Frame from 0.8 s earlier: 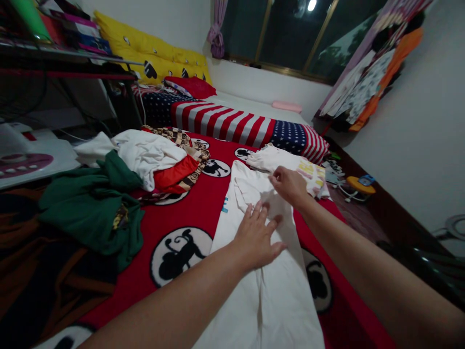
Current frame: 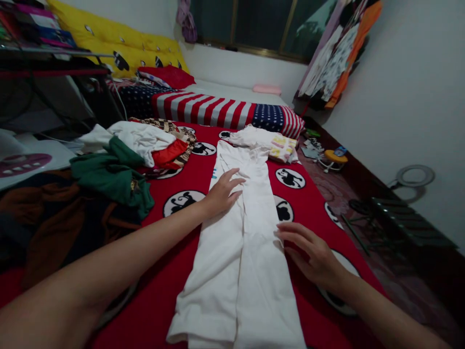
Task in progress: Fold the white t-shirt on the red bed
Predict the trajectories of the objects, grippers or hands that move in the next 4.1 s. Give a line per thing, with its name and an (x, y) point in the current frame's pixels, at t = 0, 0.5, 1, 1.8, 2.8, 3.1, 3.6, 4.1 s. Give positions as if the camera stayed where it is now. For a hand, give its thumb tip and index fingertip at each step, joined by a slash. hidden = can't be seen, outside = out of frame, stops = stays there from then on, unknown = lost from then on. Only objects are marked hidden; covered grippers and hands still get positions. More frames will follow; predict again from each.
white t-shirt with blue lettering: (241, 238) (242, 232) (247, 195) (247, 190) (242, 176) (241, 175) (240, 138) (259, 189)
left hand: (239, 192)/(245, 184) (192, 271)/(222, 266) (220, 216)/(217, 220) (231, 169)/(222, 149) (221, 168)/(222, 159) (215, 160)/(217, 155) (198, 152)/(202, 150) (189, 150)/(198, 151)
right hand: (290, 246)/(278, 237) (277, 290)/(254, 271) (273, 222)/(264, 222) (269, 180)/(273, 162) (232, 213)/(226, 194) (238, 198)/(230, 190) (250, 111)/(246, 121) (292, 174)/(288, 177)

